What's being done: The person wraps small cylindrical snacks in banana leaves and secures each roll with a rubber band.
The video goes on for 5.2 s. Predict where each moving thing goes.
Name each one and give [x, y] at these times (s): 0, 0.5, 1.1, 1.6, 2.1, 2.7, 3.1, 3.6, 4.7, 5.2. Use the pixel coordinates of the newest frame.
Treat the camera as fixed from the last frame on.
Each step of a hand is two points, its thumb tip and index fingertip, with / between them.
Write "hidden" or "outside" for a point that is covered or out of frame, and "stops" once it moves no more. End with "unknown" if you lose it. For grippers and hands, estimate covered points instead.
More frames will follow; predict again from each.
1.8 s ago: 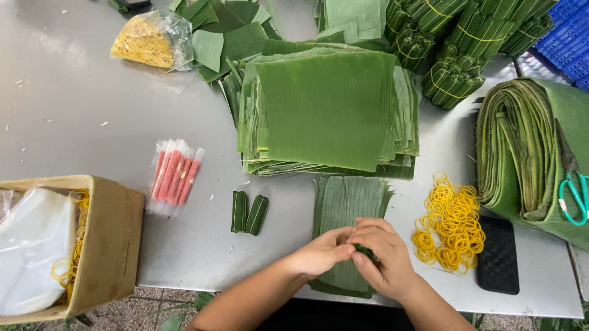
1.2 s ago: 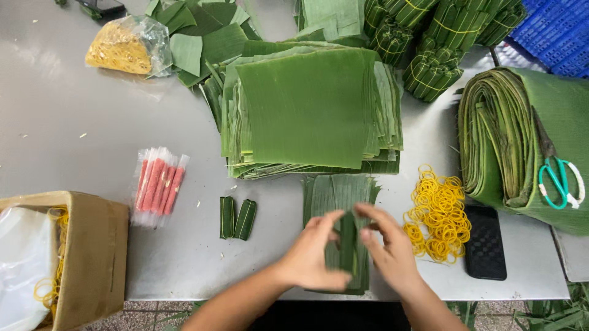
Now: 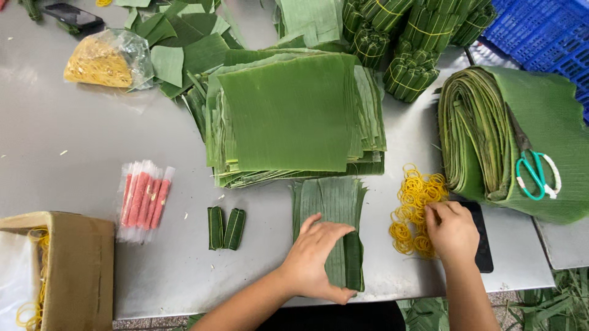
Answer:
banana leaf roll: [352, 260] [342, 247] [335, 265] [311, 221] [310, 252] [305, 261] [240, 233] hidden [246, 234] [246, 234]
yellow rubber band: hidden [378, 234] [346, 231] [308, 219] [329, 234] [318, 260] hidden hidden hidden hidden
large banana leaf sheet: [290, 114] [290, 114] [290, 114] [290, 114] [290, 114] [290, 114] [288, 114] [300, 112] [304, 120] [304, 120]
torn banana leaf piece: hidden hidden hidden hidden hidden hidden hidden hidden [301, 265] [319, 267]
left hand: [348, 293]/[350, 231] [345, 280]/[341, 217] [324, 297]/[326, 234] [307, 234]/[315, 208] [330, 264]/[296, 229] [301, 303]/[312, 236] [238, 261]/[243, 218] [257, 195]/[273, 178] [281, 222]/[303, 221] [318, 256]/[315, 250]
right hand: [429, 209]/[434, 206] [390, 237]/[386, 231] [357, 225]/[353, 231] [315, 258]/[317, 251] [328, 238]/[320, 212] [326, 236]/[312, 240] [291, 179]/[296, 157] [345, 185]/[346, 170] [319, 283]/[299, 249] [329, 239]/[331, 234]

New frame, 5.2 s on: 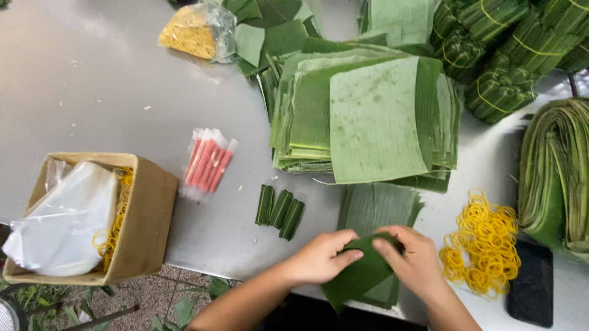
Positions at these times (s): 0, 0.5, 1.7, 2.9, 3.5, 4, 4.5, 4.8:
torn banana leaf piece: [359, 268] [371, 233] [370, 235] [379, 219] [374, 212] [365, 255] [365, 253] hidden
pink snack stick in plastic: hidden [195, 154] [367, 252] hidden hidden hidden hidden hidden
banana leaf wrapper roll: [375, 221] [375, 221] [375, 221] [375, 221] [376, 244] stops
left hand: [361, 257]/[357, 251] [207, 159]/[196, 157] [352, 246]/[344, 245] [364, 235]/[364, 223] [352, 289]/[355, 273] [345, 292]/[351, 274] [348, 281]/[356, 270] [365, 244]/[360, 237]
right hand: [374, 243]/[376, 239] [364, 265]/[353, 243] [384, 258]/[392, 265] [377, 246]/[376, 232] [377, 230]/[377, 213] [381, 301]/[369, 251] [384, 302]/[369, 252] [381, 254]/[381, 240]

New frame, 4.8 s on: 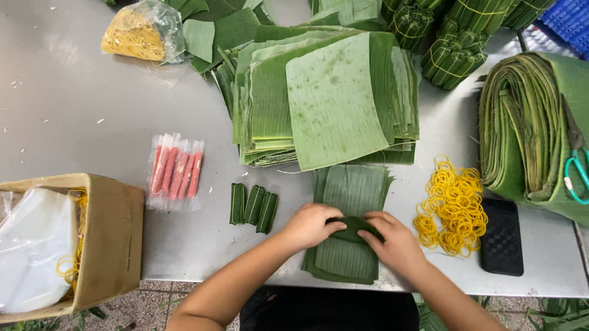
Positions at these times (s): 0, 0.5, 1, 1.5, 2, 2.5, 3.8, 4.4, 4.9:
banana leaf wrapper roll: [353, 225] [355, 225] [349, 208] [354, 185] [348, 212] [347, 227] [362, 240] [386, 265] [370, 255]
left hand: [346, 228]/[341, 222] [349, 230]/[343, 221] [347, 213]/[345, 203] [346, 197]/[347, 179] [355, 208]/[356, 186] [354, 230]/[352, 208] [361, 269]/[366, 222] [380, 295]/[381, 233] [364, 284]/[360, 223]
right hand: [362, 236]/[361, 221] [355, 235]/[355, 220] [356, 221]/[357, 204] [363, 204]/[356, 188] [366, 210]/[368, 184] [347, 260]/[344, 220] [371, 251]/[368, 230] [384, 239]/[376, 236] [466, 206]/[471, 204]

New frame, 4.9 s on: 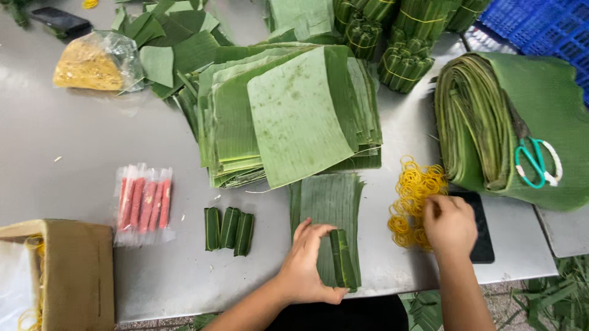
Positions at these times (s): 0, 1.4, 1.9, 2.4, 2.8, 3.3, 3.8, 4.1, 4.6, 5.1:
large banana leaf sheet: [296, 117] [296, 117] [296, 117] [296, 117] [293, 128] [285, 173] [310, 130] [304, 122] stops
banana leaf wrapper roll: [342, 259] [271, 215] [297, 217] [256, 271] [214, 232] stops
yellow rubber band: hidden [310, 229] [300, 217] hidden hidden hidden hidden hidden hidden hidden
torn banana leaf piece: hidden hidden hidden hidden hidden [252, 193] [48, 257] [338, 228] [325, 268] [335, 219]
left hand: [343, 288]/[332, 228] [294, 233]/[252, 184] [310, 245]/[285, 191] [255, 298]/[260, 231] [225, 256]/[211, 215] [262, 199]/[271, 198] [128, 250]/[131, 238] [306, 255]/[310, 252] [329, 265]/[320, 262] [149, 185]/[144, 186]
right hand: [429, 199]/[433, 196] [351, 235]/[336, 233] [312, 241]/[301, 217] [292, 213]/[286, 229] [306, 178]/[304, 187] [327, 206]/[319, 210] [339, 177]/[334, 181] [340, 233]/[322, 223] [333, 253]/[338, 243] [342, 253]/[328, 240]

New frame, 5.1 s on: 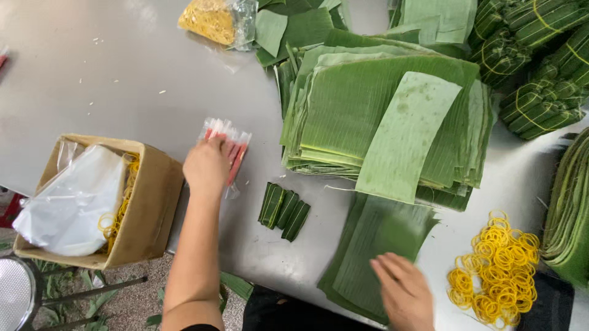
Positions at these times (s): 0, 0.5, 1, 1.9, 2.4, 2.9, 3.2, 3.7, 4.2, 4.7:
torn banana leaf piece: [396, 246] [380, 252] [386, 253] [386, 253] [386, 253] [385, 254] [388, 248] [389, 243] [378, 245] [368, 259]
pink snack stick in plastic: [237, 164] [237, 161] [379, 236] [380, 263] [385, 274] [389, 277] hidden hidden hidden hidden
left hand: [229, 145]/[224, 144] [238, 161]/[235, 155] [361, 254]/[365, 246] [372, 257]/[376, 259] [364, 262]/[354, 264] [376, 284]/[377, 271] [376, 275]/[379, 266] [380, 256]/[380, 245] [351, 299]/[363, 279] [339, 299]/[350, 289]
right hand: [389, 283]/[380, 265] [361, 290]/[353, 268] [375, 258]/[374, 241] [383, 279]/[386, 260] [396, 286]/[403, 293] [394, 293]/[392, 274] [391, 283]/[394, 267] [394, 265]/[395, 246] [384, 263]/[386, 245] [373, 313]/[377, 262]

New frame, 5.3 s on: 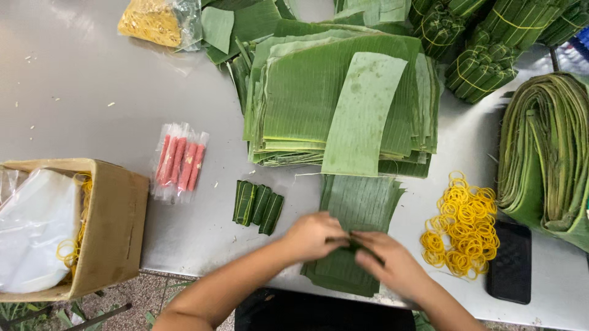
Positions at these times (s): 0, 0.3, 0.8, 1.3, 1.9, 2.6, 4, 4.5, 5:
banana leaf wrapper roll: [352, 239] [355, 233] [355, 222] [359, 200] [345, 235] [353, 246] [368, 270] [352, 263] [350, 266]
left hand: [344, 245]/[346, 235] [347, 234]/[346, 222] [349, 228]/[348, 218] [348, 214]/[350, 195] [355, 244]/[358, 226] [338, 279]/[352, 210] [359, 298]/[370, 235] [351, 294]/[350, 226] [350, 293]/[351, 224]
right hand: [358, 259]/[357, 235] [355, 257]/[356, 239] [360, 238]/[360, 223] [364, 217]/[365, 199] [362, 230]/[351, 211] [355, 270]/[360, 219] [381, 240]/[374, 238] [474, 235]/[481, 233] [490, 234]/[497, 235]

